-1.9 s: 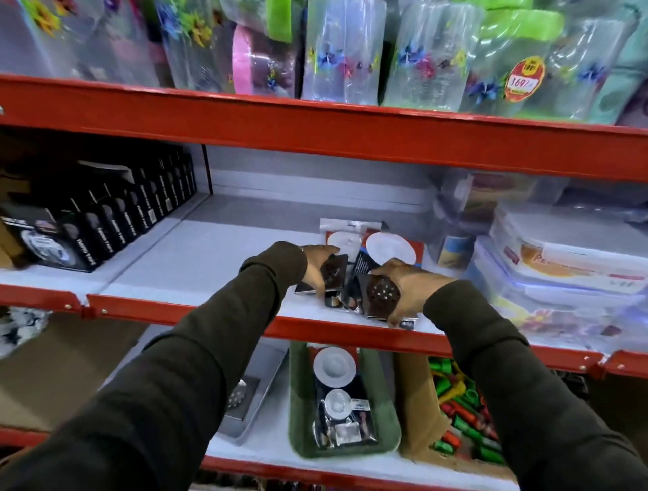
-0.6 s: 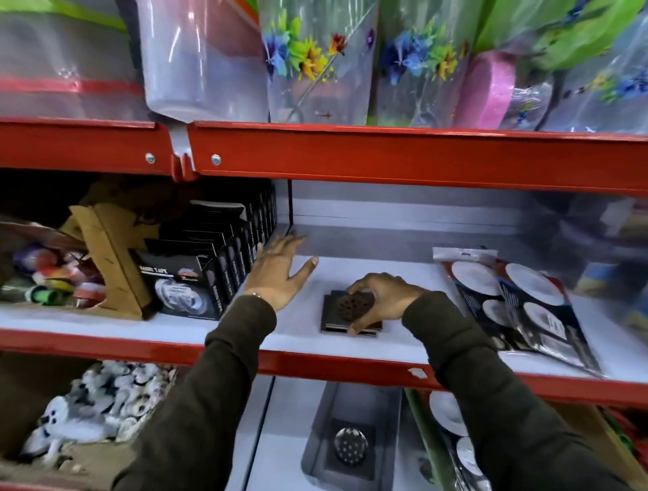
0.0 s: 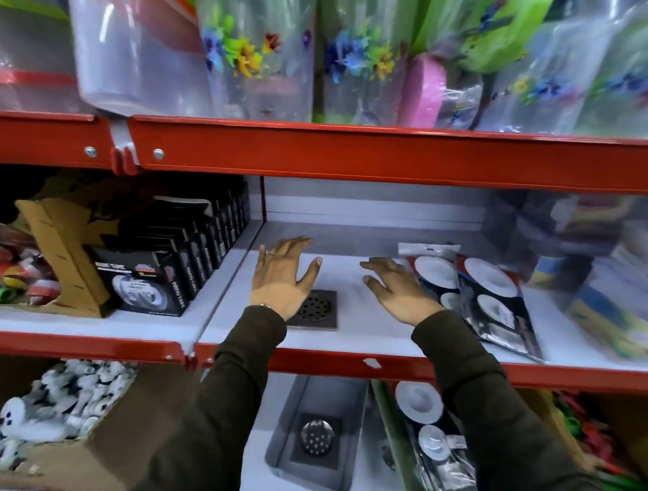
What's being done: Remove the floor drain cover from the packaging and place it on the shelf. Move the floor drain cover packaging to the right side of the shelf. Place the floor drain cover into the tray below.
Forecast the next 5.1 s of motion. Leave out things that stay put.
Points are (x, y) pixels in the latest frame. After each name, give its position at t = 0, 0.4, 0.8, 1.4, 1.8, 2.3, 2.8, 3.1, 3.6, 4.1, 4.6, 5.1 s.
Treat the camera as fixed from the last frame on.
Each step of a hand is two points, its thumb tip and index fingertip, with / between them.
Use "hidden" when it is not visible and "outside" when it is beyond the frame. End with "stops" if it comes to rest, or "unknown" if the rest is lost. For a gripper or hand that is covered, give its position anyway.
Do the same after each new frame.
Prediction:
square metal floor drain cover: (290, 311) (290, 311) (290, 311) (290, 311) (290, 311) (290, 311) (290, 311) (290, 311) (290, 311) (316, 305) (305, 449) (314, 440)
square metal floor drain cover: (314, 309) (314, 309) (314, 309) (314, 309) (314, 309) (303, 308) (300, 452) (308, 436) (280, 434) (280, 434) hidden hidden
packet of white drain strainers: (496, 304) (494, 301) (455, 292) (485, 306) stops
left hand: (316, 259)/(311, 240) (469, 305)/(454, 312) (449, 321)/(434, 318) (465, 338)/(461, 345) (356, 309)/(327, 288) (264, 317)/(255, 277) stops
right hand: (367, 277)/(362, 263) (516, 317)/(534, 318) (489, 308)/(481, 289) (530, 342)/(516, 325) (464, 305)/(460, 277) (303, 334)/(307, 284) outside/(294, 433) (306, 466)/(315, 415) (284, 341)/(298, 353) (313, 328)/(321, 290) (291, 483)/(305, 445) (305, 462)/(318, 405)

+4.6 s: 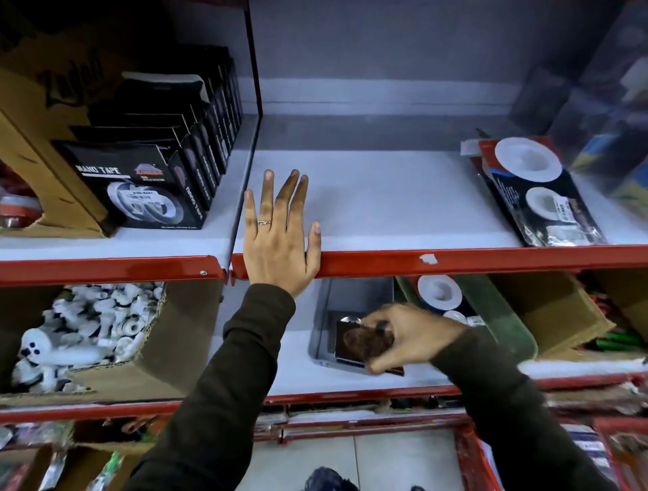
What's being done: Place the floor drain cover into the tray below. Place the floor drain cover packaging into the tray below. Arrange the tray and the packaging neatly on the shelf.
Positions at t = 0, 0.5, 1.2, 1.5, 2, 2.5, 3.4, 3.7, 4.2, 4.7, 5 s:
square metal floor drain cover: (364, 343) (350, 334) (347, 332) (347, 332) (347, 332) (347, 332) (347, 332) (347, 332) (347, 332) (353, 332) (347, 330)
packet of white drain strainers: (540, 192) (540, 192) (540, 192) (555, 192) (525, 360) (495, 334) hidden hidden hidden hidden hidden
packet of white drain strainers: hidden hidden hidden hidden (551, 198) (551, 198) (581, 309) (528, 367) (482, 324) (476, 327) (476, 327)
left hand: (312, 219)/(296, 177) (311, 218)/(295, 178) (538, 217)/(500, 226) (554, 223)/(540, 215) (513, 450)/(509, 439) (504, 355)/(481, 360) (574, 408)/(595, 416) (538, 464)/(524, 456) (478, 365)/(459, 382) (341, 313)/(335, 323) (338, 315)/(336, 325)
right hand: (365, 373)/(362, 339) (348, 352)/(352, 304) (605, 216)/(625, 204) (627, 216)/(635, 187) (589, 434)/(578, 418) (583, 316)/(574, 317) outside/(627, 359) (604, 429)/(582, 413) (543, 357)/(541, 349) (383, 331)/(377, 327) (366, 331)/(366, 328)

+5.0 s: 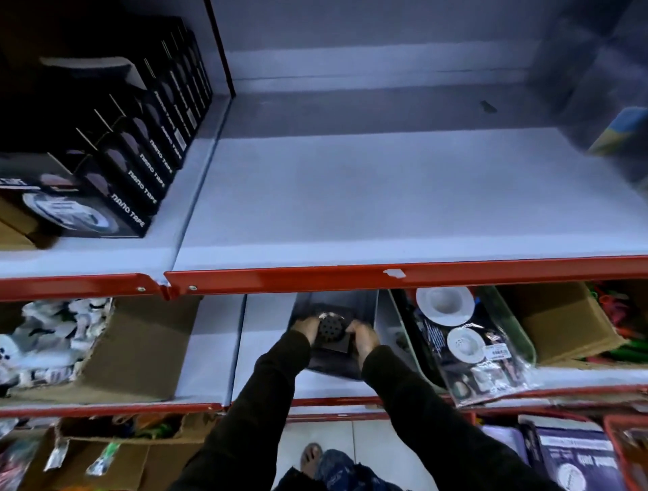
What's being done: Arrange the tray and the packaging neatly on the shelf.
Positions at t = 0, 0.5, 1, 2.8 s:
square metal floor drain cover: (330, 329) (333, 331) (338, 326) (345, 327)
packet of white drain strainers: (461, 336) (461, 336) (461, 336) (459, 322)
left hand: (316, 317)/(317, 326) (331, 334)/(331, 301) (345, 337)/(341, 303) (416, 284)/(409, 282)
right hand: (345, 335)/(345, 331) (342, 347)/(342, 317) (335, 339)/(348, 297) (474, 277)/(468, 281)

